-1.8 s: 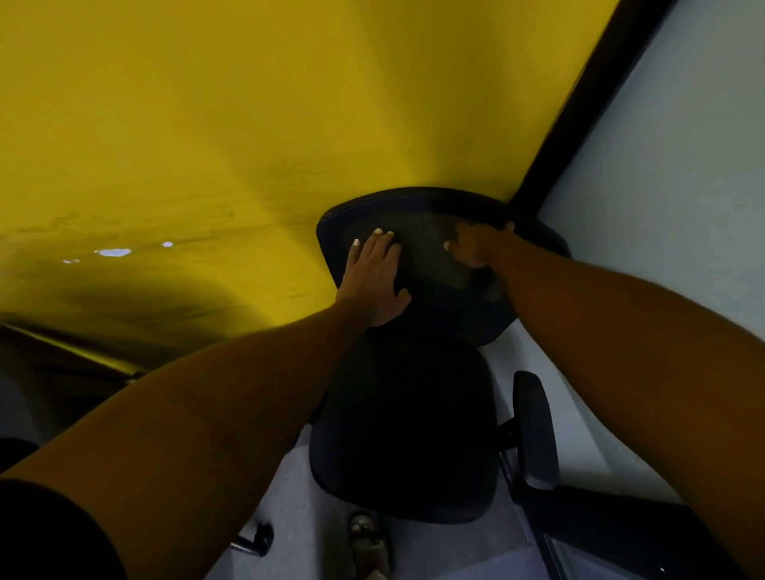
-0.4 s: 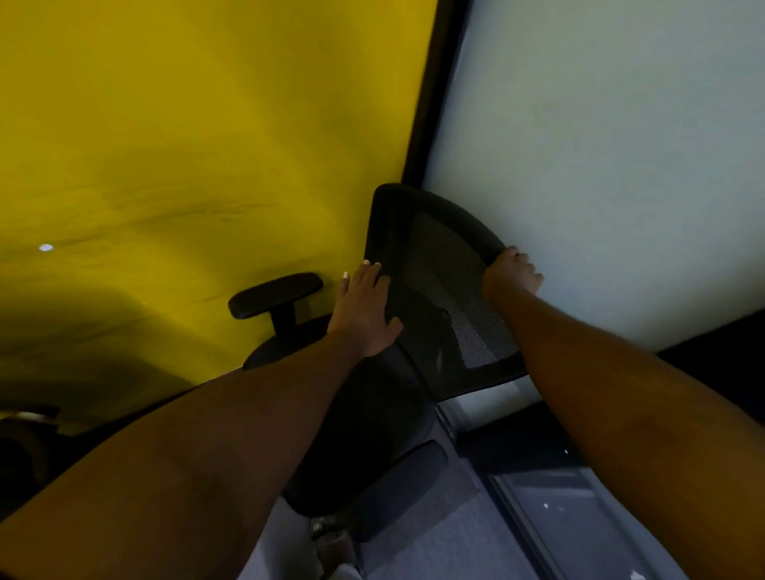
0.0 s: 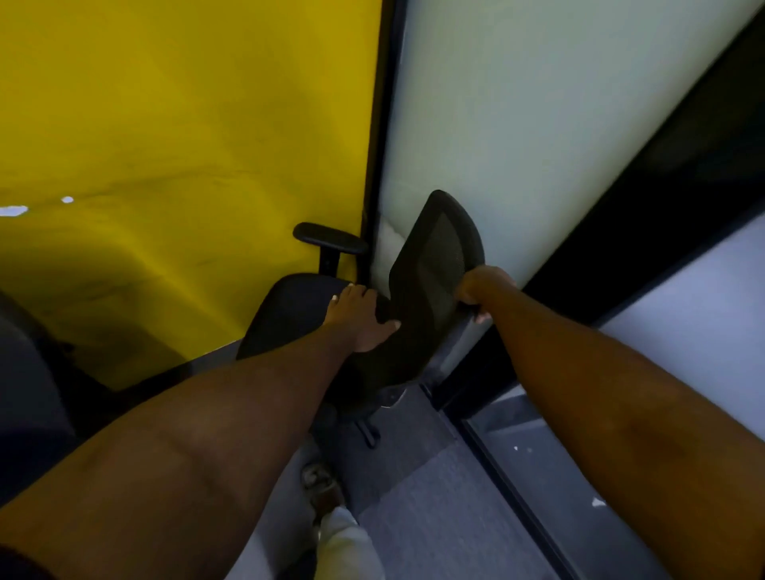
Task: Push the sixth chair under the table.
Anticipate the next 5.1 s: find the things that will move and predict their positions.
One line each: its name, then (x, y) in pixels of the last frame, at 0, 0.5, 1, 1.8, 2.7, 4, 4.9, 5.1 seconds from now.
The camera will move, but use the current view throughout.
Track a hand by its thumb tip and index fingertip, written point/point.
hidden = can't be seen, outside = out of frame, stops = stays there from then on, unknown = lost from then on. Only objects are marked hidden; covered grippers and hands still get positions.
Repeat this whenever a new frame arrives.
black mesh-back office chair: (377, 329) (354, 398) (368, 395) outside outside hidden hidden hidden
left hand: (400, 321)/(373, 300) (388, 425)/(359, 374) (371, 410)/(360, 389) outside outside unknown
right hand: (456, 303)/(473, 310) (422, 383)/(431, 365) (426, 398)/(412, 361) (455, 576)/(444, 551) outside unknown

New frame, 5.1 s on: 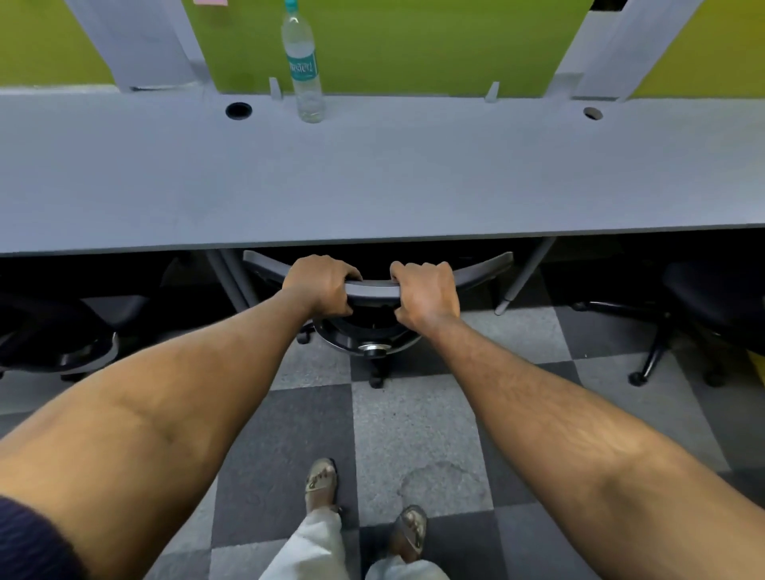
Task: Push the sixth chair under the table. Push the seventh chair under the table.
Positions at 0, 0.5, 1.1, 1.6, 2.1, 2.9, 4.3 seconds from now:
black mesh-back office chair: (374, 311) (377, 292) (381, 290) (368, 282) (339, 286) stops
black mesh-back office chair: (715, 299) (715, 299) (715, 299) (715, 299) (715, 299) (715, 299) outside
left hand: (351, 309)/(360, 280) (345, 263)/(353, 238) (341, 263)/(346, 237) (385, 278)/(381, 218) (575, 332)/(576, 268) outside outside
right hand: (405, 307)/(403, 286) (396, 262)/(393, 242) (390, 267)/(393, 233) (427, 291)/(442, 232) (614, 368)/(644, 317) outside outside

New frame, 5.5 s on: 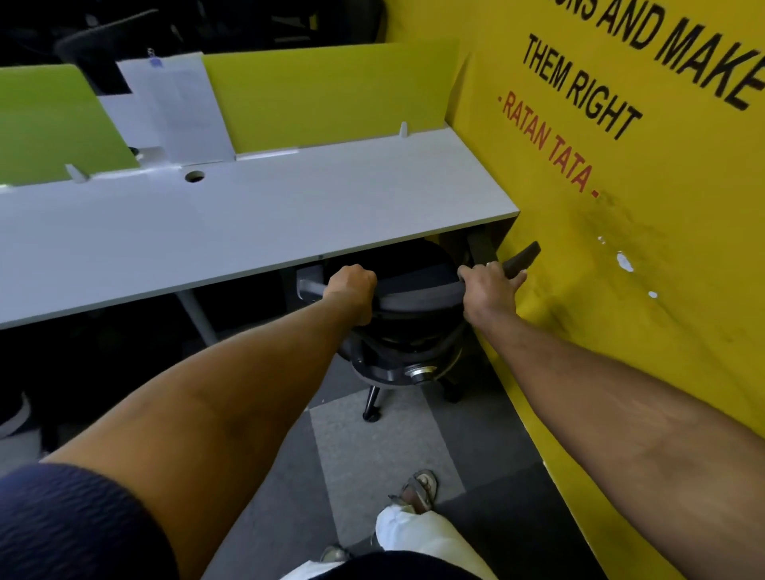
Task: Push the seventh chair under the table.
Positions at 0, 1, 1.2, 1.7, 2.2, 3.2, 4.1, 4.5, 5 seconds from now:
black mesh-back office chair: (409, 317) (383, 279) (387, 273) (392, 273) (395, 275) hidden hidden hidden hidden
left hand: (355, 308)/(360, 297) (344, 266)/(339, 254) (344, 262)/(338, 250) (359, 272)/(336, 237) (239, 341)/(177, 308) outside unknown
right hand: (478, 308)/(464, 286) (427, 250)/(418, 233) (427, 245)/(420, 227) (415, 256)/(404, 222) (275, 323)/(247, 271) outside outside unknown

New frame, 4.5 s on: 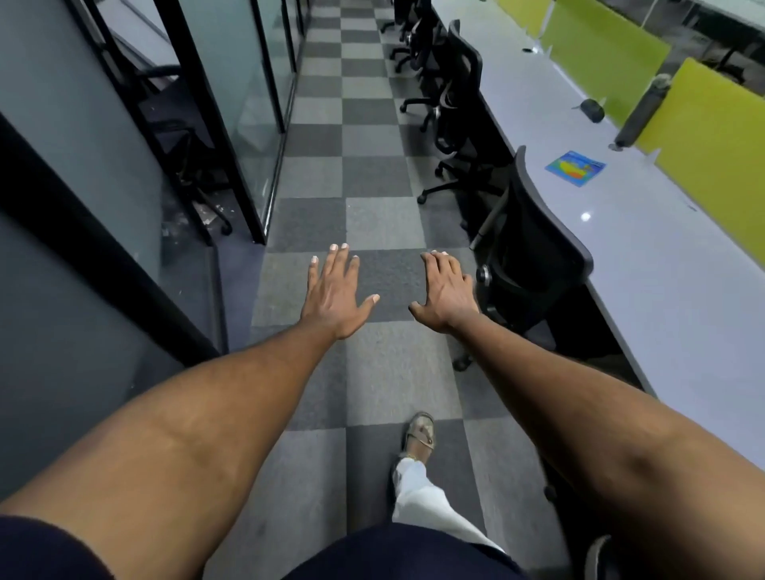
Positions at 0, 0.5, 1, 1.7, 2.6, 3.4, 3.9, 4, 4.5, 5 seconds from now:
left hand: (375, 291)/(351, 253) (388, 179)/(368, 159) (356, 103)/(341, 89) (356, 35)/(344, 24) outside outside outside outside outside outside
right hand: (413, 304)/(428, 255) (408, 190)/(415, 160) (375, 116)/(384, 97) (367, 45)/(373, 30) outside outside outside outside outside outside

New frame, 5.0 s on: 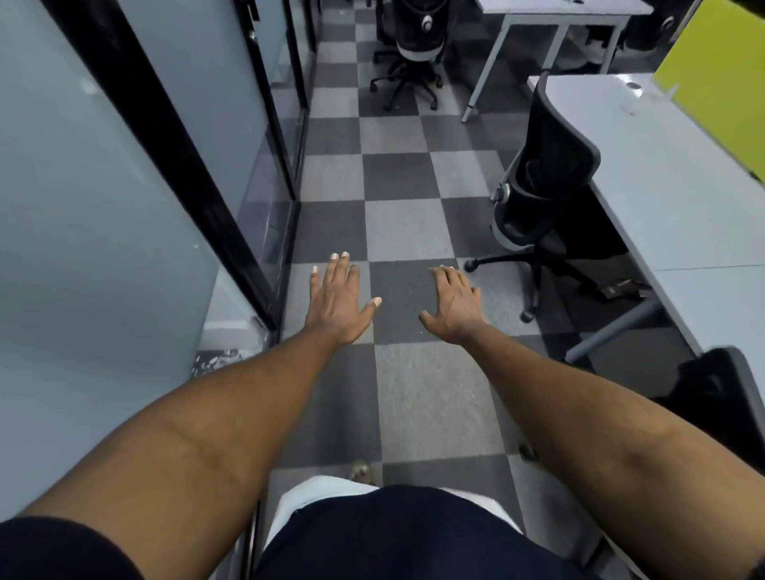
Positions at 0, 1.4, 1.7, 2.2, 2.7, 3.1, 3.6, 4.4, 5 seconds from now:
left hand: (374, 294)/(350, 262) (458, 19)/(450, 7) (476, 6)/outside outside outside outside outside outside outside
right hand: (420, 312)/(435, 269) (473, 27)/(487, 8) (493, 17)/(507, 1) outside outside outside (716, 3)/outside outside outside

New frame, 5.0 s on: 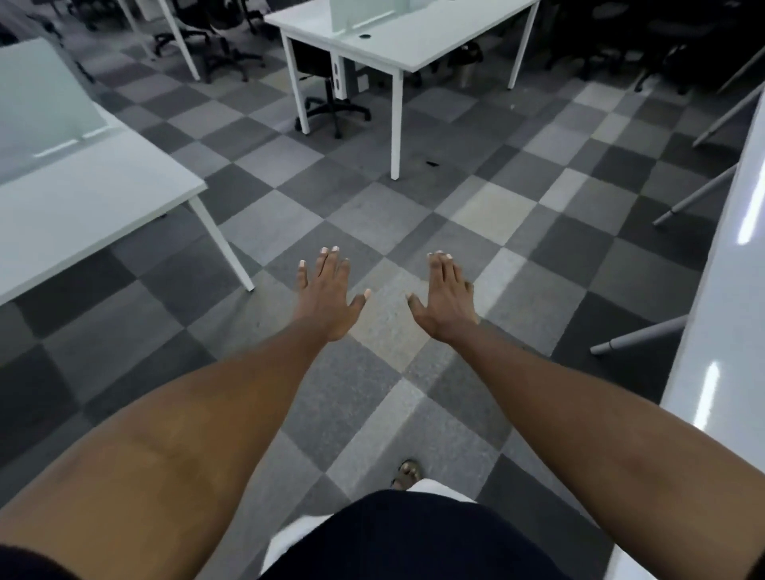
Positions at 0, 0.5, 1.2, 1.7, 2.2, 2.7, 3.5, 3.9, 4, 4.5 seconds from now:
left hand: (363, 289)/(341, 258) (404, 164)/(392, 148) (441, 75)/(438, 67) (474, 29)/(470, 24) (510, 0)/outside outside outside outside outside outside
right hand: (412, 294)/(434, 258) (438, 173)/(458, 154) (459, 86)/(478, 75) (491, 42)/(509, 33) (522, 12)/(541, 4) outside outside outside outside outside

